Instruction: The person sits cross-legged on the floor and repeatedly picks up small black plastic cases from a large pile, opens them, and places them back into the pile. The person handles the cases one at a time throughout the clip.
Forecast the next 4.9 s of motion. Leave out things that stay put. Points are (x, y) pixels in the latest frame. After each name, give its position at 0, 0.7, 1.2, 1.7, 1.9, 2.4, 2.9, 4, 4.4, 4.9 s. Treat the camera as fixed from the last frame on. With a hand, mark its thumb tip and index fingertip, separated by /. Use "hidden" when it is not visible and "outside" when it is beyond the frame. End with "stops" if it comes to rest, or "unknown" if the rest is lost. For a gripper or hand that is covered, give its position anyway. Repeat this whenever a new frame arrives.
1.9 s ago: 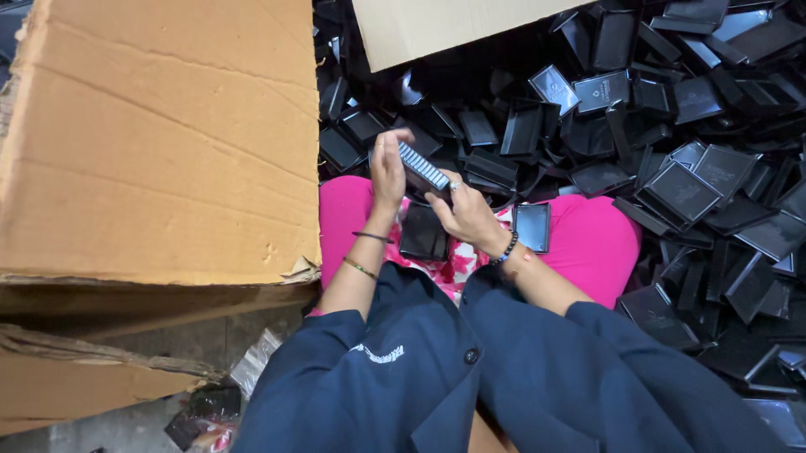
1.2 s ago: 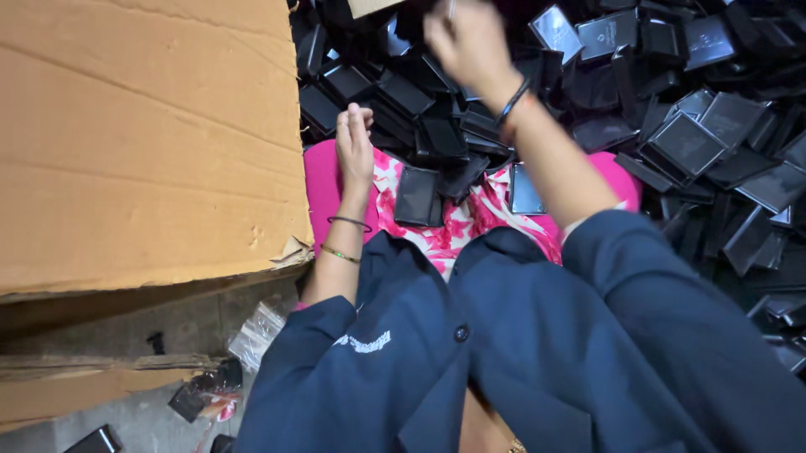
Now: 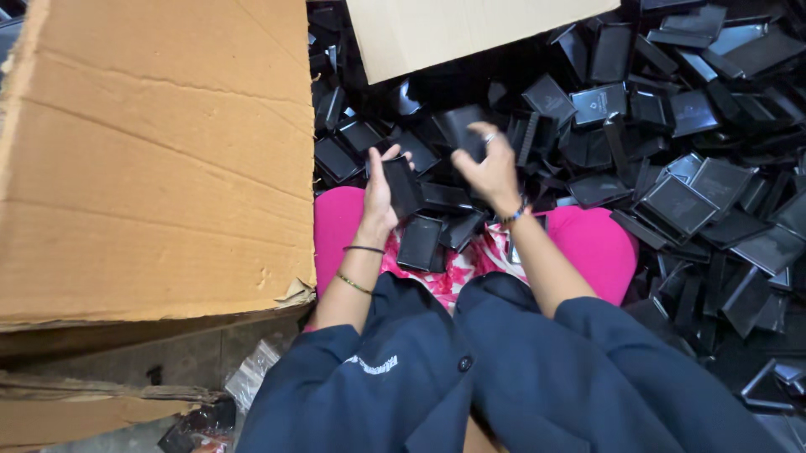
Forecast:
black ribbed case lid: (462, 130) (411, 196) (418, 178) hidden hidden hidden hidden hidden hidden hidden
black plastic case tray: hidden hidden hidden hidden hidden hidden (408, 188) (415, 169) (420, 177) (414, 176)
black ribbed case lid: hidden hidden hidden hidden hidden (516, 151) (516, 151) (444, 157) (430, 175) (419, 177)
left hand: (373, 151)/(401, 144) (364, 158)/(396, 164) (372, 146)/(388, 156) (386, 137)/(402, 140) (397, 143)/(408, 151) (427, 169)/(424, 174) (387, 145)/(406, 145) (400, 138)/(417, 137) (393, 143)/(419, 139) (420, 163)/(410, 133)
right hand: (451, 147)/(465, 121) (410, 221)/(411, 187) (429, 195)/(434, 169) unknown

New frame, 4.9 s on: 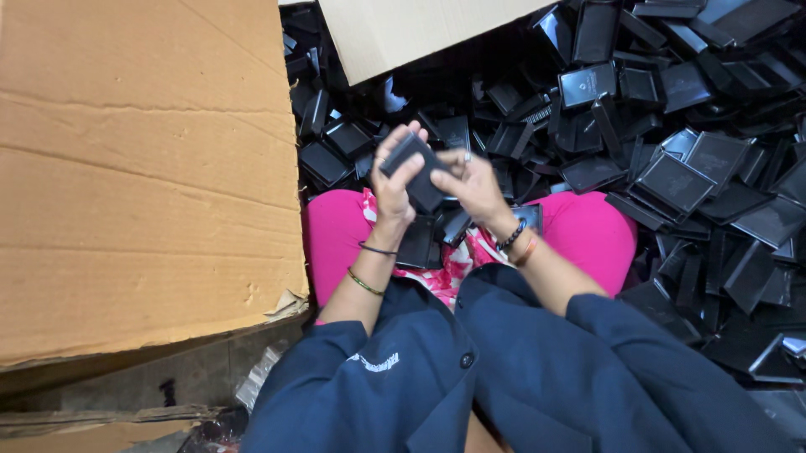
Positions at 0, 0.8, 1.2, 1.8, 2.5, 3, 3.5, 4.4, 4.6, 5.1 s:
black plastic case tray: hidden hidden (429, 130) (403, 194) (413, 188) (417, 205) hidden hidden hidden hidden
black ribbed case lid: hidden hidden hidden (499, 140) (421, 186) (420, 200) hidden hidden hidden hidden
black plastic case tray: hidden hidden hidden hidden hidden hidden hidden (426, 191) (412, 197) (413, 181)
black ribbed case lid: hidden hidden hidden hidden hidden hidden hidden (452, 168) (450, 166) (432, 170)
left hand: (418, 155)/(405, 126) (414, 155)/(412, 152) (422, 147)/(396, 133) (389, 146)/(407, 152) (372, 147)/(413, 148) (376, 165)/(395, 178) (339, 151)/(368, 147) (426, 151)/(443, 145) (407, 163)/(426, 151) (382, 142)/(421, 141)
right hand: (432, 167)/(429, 148) (438, 136)/(459, 125) (429, 133)/(437, 127) (506, 141)/(513, 132) (418, 219)/(423, 185) (421, 219)/(429, 191) (417, 87)/(426, 79) (439, 212)/(425, 185) (457, 199)/(436, 184) (420, 186)/(437, 147)

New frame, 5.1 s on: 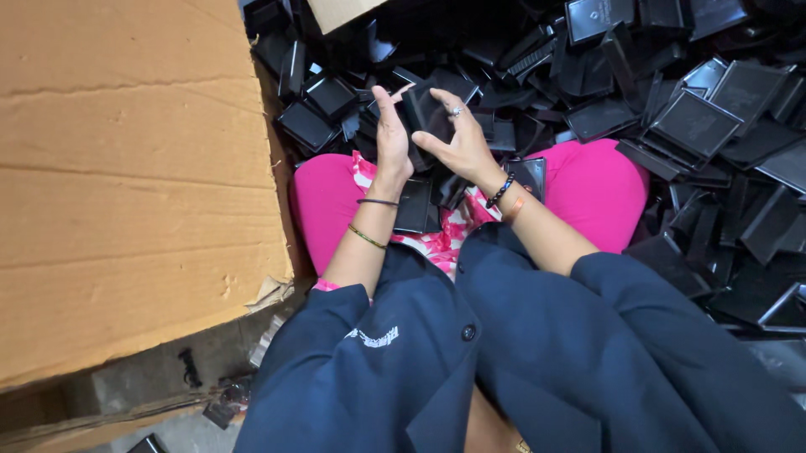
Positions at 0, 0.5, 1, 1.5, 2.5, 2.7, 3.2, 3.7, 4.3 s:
black plastic case tray: (411, 132) (419, 130) (396, 122) hidden hidden hidden hidden hidden hidden
black ribbed case lid: (431, 118) (431, 123) (400, 120) hidden hidden hidden hidden hidden hidden
black plastic case tray: hidden hidden hidden hidden hidden hidden (439, 125) (421, 127) (430, 140)
black plastic case half: hidden hidden hidden hidden hidden hidden (472, 139) (491, 146) (490, 170)
left hand: (373, 90)/(417, 85) (393, 94)/(416, 79) (399, 106)/(383, 74) (384, 107)/(381, 102) (407, 126)/(405, 122) (415, 116)/(416, 111) (413, 90)/(454, 96) (407, 77)/(420, 88) (441, 156)/(409, 119)
right hand: (418, 137)/(434, 91) (422, 146)/(429, 102) (416, 119)/(414, 92) (491, 28)/(489, 23) (517, 59)/(511, 37) (483, 76)/(493, 39) (449, 85)/(460, 92) (497, 112)/(497, 81) (533, 102)/(566, 78)

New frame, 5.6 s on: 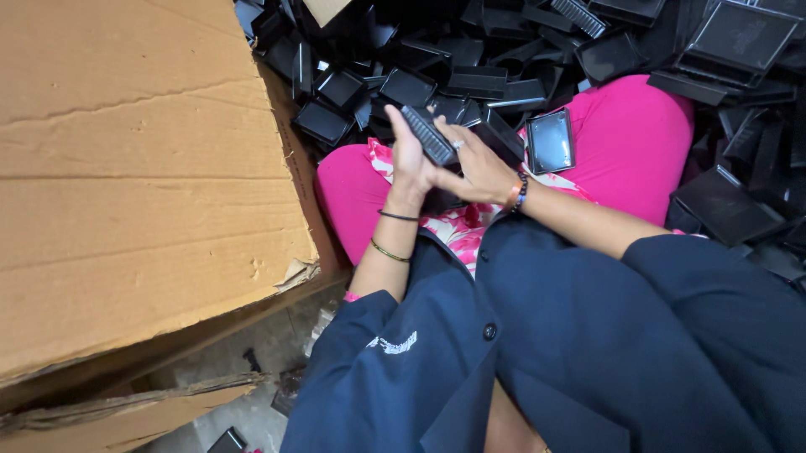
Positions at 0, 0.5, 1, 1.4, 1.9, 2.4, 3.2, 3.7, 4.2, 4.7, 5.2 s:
black plastic case tray: (340, 89) (340, 89) (337, 84) (335, 81) (412, 102) (414, 102) (403, 80) hidden hidden hidden hidden
black ribbed case lid: hidden hidden hidden (414, 61) (419, 85) (419, 91) (404, 77) hidden hidden hidden hidden
black ribbed case lid: hidden hidden hidden hidden hidden hidden hidden hidden hidden (656, 79) (641, 47)
left hand: (389, 109)/(429, 109) (368, 115)/(392, 124) (354, 71)/(313, 87) (343, 73)/(321, 72) (372, 79)/(401, 59) (371, 81)/(399, 59) (402, 61)/(385, 36) (401, 81)/(400, 76) (474, 77)/(458, 56) (595, 43)/outside outside
right hand: (434, 174)/(439, 121) (432, 155)/(429, 123) outside (404, 67)/(409, 42) (420, 107)/(427, 81) (426, 109)/(426, 78) (424, 77)/(423, 52) unknown

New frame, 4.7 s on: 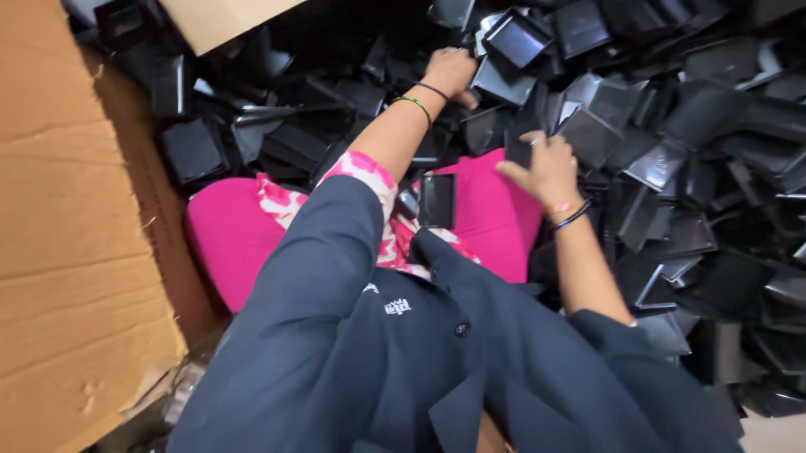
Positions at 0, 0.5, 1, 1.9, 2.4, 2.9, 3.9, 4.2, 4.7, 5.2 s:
black plastic case tray: hidden (432, 67) (358, 116) (358, 109) hidden hidden hidden hidden hidden hidden
black ribbed case lid: (520, 147) (511, 122) (379, 109) (362, 106) hidden hidden hidden hidden hidden hidden
black plastic case tray: hidden hidden hidden hidden hidden hidden (358, 100) (349, 122) (347, 127) (345, 136)
black ribbed case lid: hidden hidden hidden hidden hidden hidden (438, 97) (371, 106) (354, 119) (349, 129)
left hand: (477, 106)/(473, 68) (434, 51)/(430, 38) (340, 91)/(373, 85) (365, 91)/(351, 79) (366, 51)/(356, 27) (375, 102)/(372, 85) (359, 107)/(358, 95) (320, 89)/(330, 79) (330, 99)/(347, 94) (311, 99)/(338, 92)
right hand: (502, 166)/(527, 139) (486, 145)/(517, 116) (380, 137)/(388, 100) (372, 132)/(374, 107) (468, 55)/(469, 48) (491, 74)/(510, 59) (428, 119)/(445, 85) (372, 131)/(381, 105) (353, 141)/(366, 114) (351, 150)/(357, 123)

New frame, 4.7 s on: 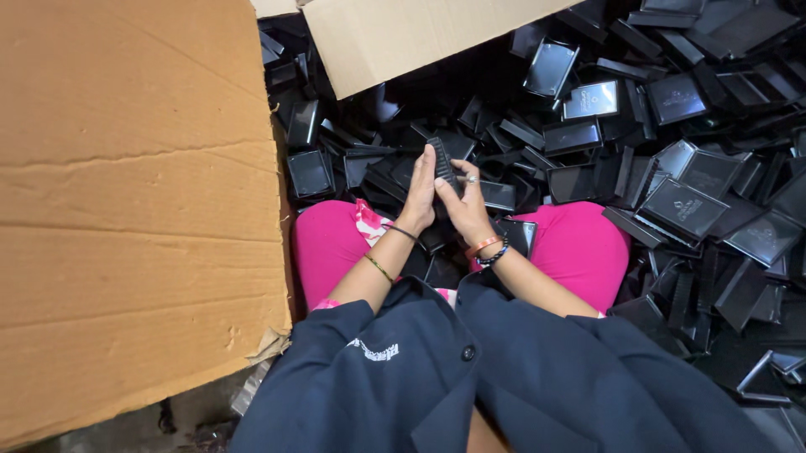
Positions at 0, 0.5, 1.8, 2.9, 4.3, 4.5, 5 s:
left hand: (426, 145)/(440, 143) (409, 144)/(432, 140) (413, 146)/(411, 150) (447, 148)/(440, 151) (399, 128)/(434, 127) (393, 130)/(433, 140) (418, 138)/(422, 151)
right hand: (439, 184)/(455, 161) (438, 191)/(446, 168) (494, 135)/(490, 111) (614, 173)/(627, 169) (439, 191)/(445, 160) (435, 206)/(444, 168) (450, 187)/(456, 172)

